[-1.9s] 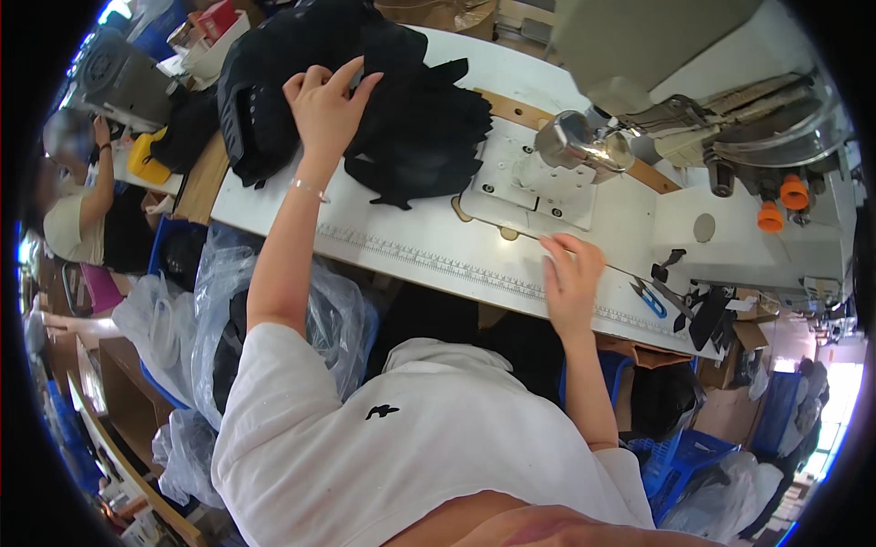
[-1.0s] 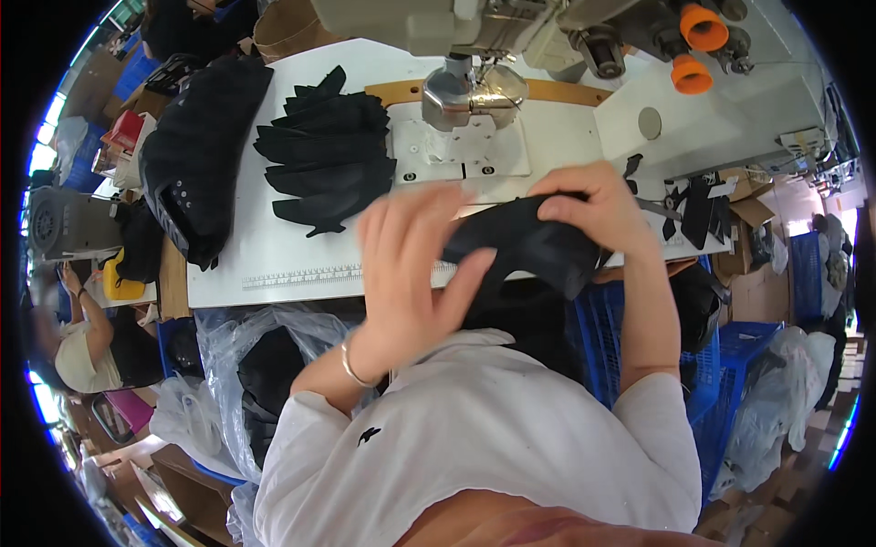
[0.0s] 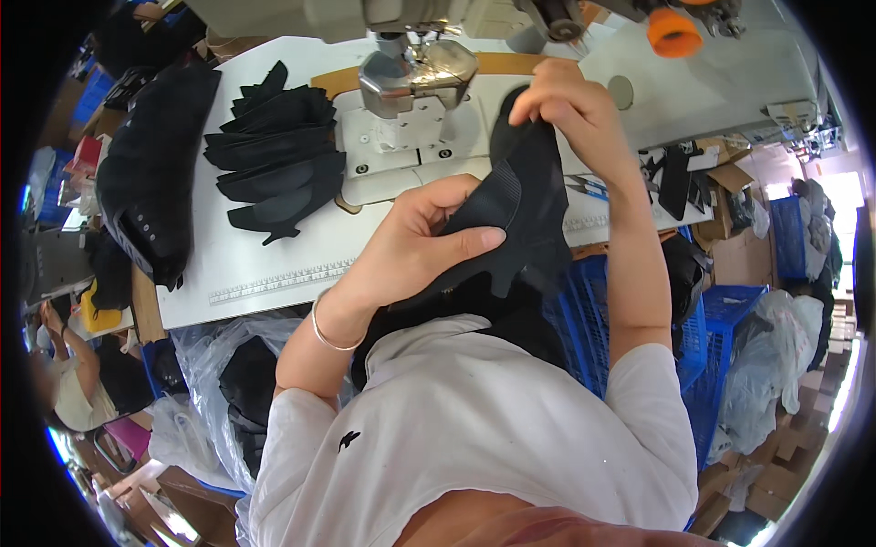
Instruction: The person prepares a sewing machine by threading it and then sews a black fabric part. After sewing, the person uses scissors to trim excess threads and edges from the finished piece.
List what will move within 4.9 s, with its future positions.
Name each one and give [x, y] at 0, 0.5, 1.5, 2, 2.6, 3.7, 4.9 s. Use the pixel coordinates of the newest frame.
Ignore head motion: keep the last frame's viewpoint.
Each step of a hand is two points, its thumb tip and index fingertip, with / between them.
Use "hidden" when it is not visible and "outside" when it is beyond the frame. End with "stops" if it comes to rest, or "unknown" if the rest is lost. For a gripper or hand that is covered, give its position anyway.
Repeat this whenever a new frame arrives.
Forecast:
black fabric shoe upper: [517, 198] [429, 114] [450, 95] [451, 86] [460, 82] [445, 89] [462, 75]
left hand: [497, 240]/[504, 212] [380, 146]/[351, 101] [398, 124]/[429, 90] [408, 115]/[430, 79] [410, 115]/[416, 83] [409, 113]/[416, 87] [424, 110]/[427, 93]
right hand: [521, 120]/[525, 121] [472, 68]/[486, 82] [492, 110]/[490, 79] [633, 120]/[645, 96] [589, 145]/[605, 103] [476, 106]/[455, 78] [817, 132]/[820, 128]

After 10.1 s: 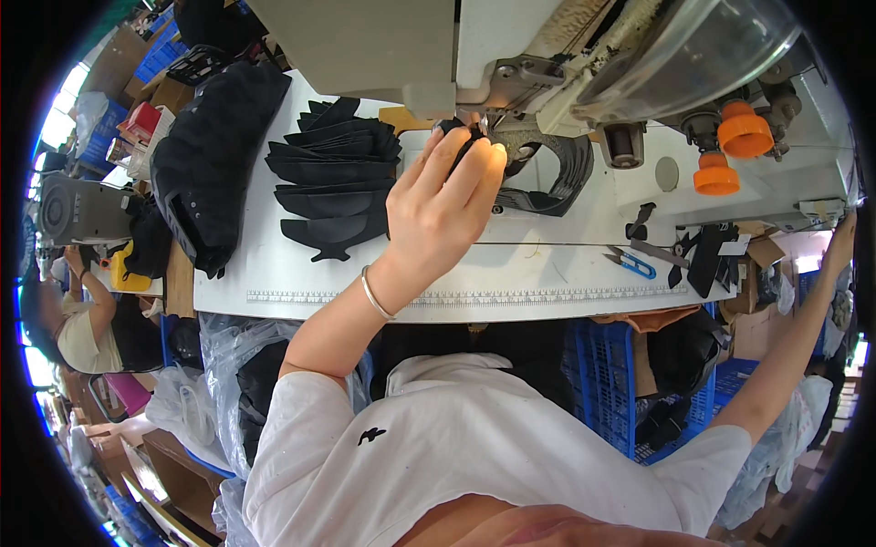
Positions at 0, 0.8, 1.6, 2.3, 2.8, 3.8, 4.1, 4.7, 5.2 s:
black fabric shoe upper: [534, 148] [533, 153] [537, 158] [536, 156] [533, 156] [534, 160] [535, 161] [539, 164] [536, 170]
left hand: [479, 180]/[492, 155] [474, 178]/[485, 159] [467, 176]/[486, 152] [465, 174]/[483, 152] [465, 175]/[484, 151] [465, 174]/[482, 149] [470, 172]/[477, 154] [466, 172]/[484, 149] [457, 162]/[473, 148]

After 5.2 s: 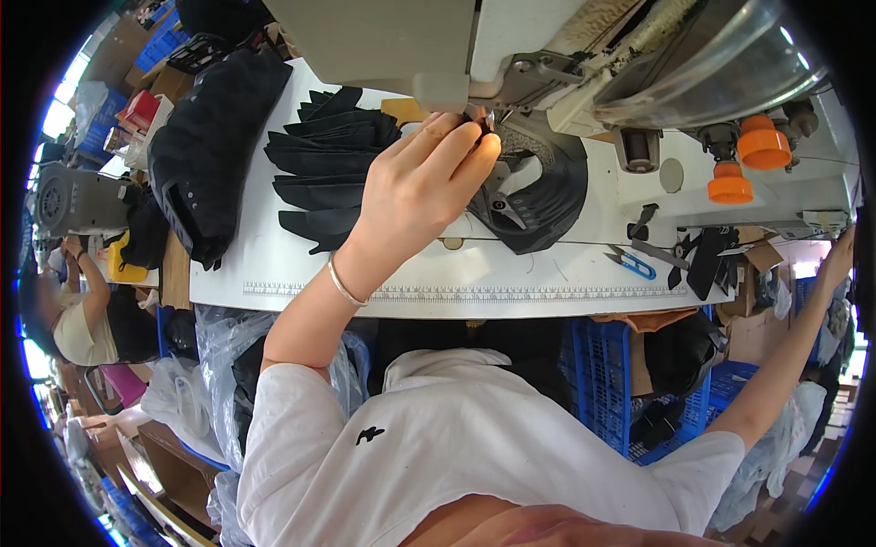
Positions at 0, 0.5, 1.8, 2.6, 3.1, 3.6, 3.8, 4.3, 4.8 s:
black fabric shoe upper: [545, 167] [544, 172] [541, 178] [536, 187] [534, 186] [534, 184] stops
right hand: [851, 228]/[849, 224] [844, 237]/[843, 229] [841, 239]/[840, 234] [512, 202]/[542, 149] [517, 185]/[528, 145] stops

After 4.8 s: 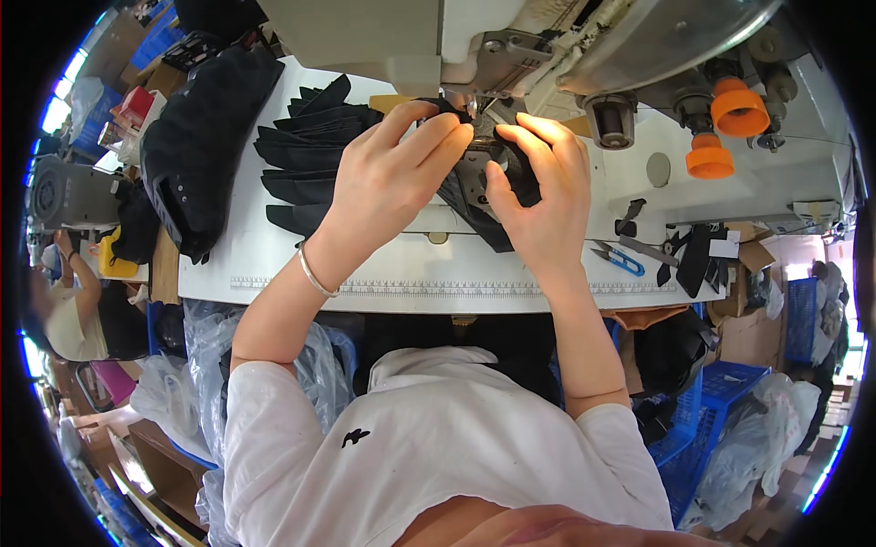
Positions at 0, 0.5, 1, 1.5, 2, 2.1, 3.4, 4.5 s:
black fabric shoe upper: [512, 170] [513, 167] [515, 163] [515, 162] [515, 160] [514, 161] [491, 182] [491, 178]
left hand: [432, 157]/[459, 128] [433, 161]/[460, 129] [442, 144]/[458, 124] [446, 141]/[458, 122] [449, 138]/[459, 121] [442, 138]/[459, 123] [462, 160]/[465, 149] [474, 163]/[470, 147]
right hand: [497, 172]/[507, 135] [500, 172]/[508, 134] [501, 165]/[507, 128] [501, 160]/[507, 125] [498, 161]/[508, 125] [497, 162]/[508, 125] [517, 111]/[516, 100] [519, 106]/[518, 96]

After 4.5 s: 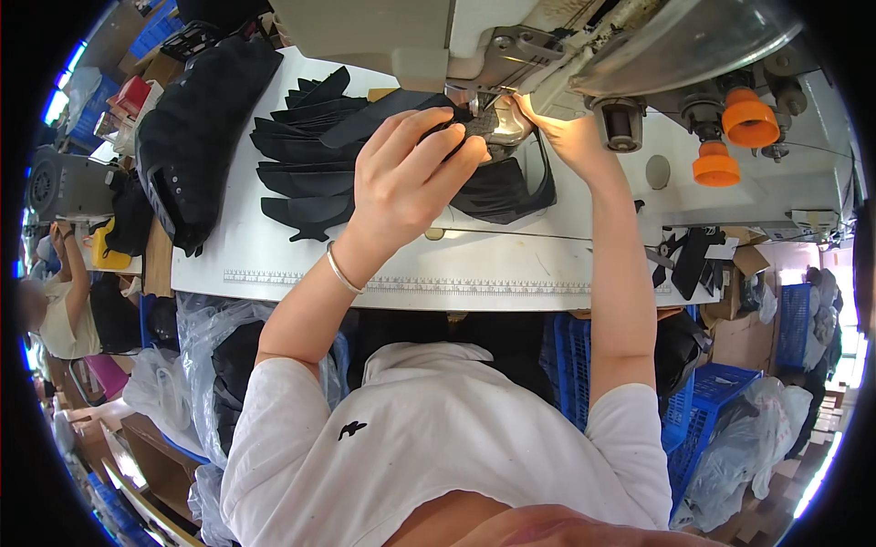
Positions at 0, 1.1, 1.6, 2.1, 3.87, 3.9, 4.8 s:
black fabric shoe upper: [490, 175] [482, 177] [443, 149] [472, 169] [479, 170] [479, 169] [488, 160]
left hand: [474, 160]/[470, 144] [463, 158]/[470, 139] [401, 120]/[432, 91] [449, 166]/[467, 137] [467, 157]/[475, 122] [465, 159]/[476, 128] [464, 173]/[488, 144]
right hand: [520, 104]/[519, 94] [517, 118]/[534, 105] [442, 183]/[454, 142] [509, 157]/[509, 124] [507, 163]/[507, 124] [506, 163]/[507, 124] [511, 162]/[503, 115]

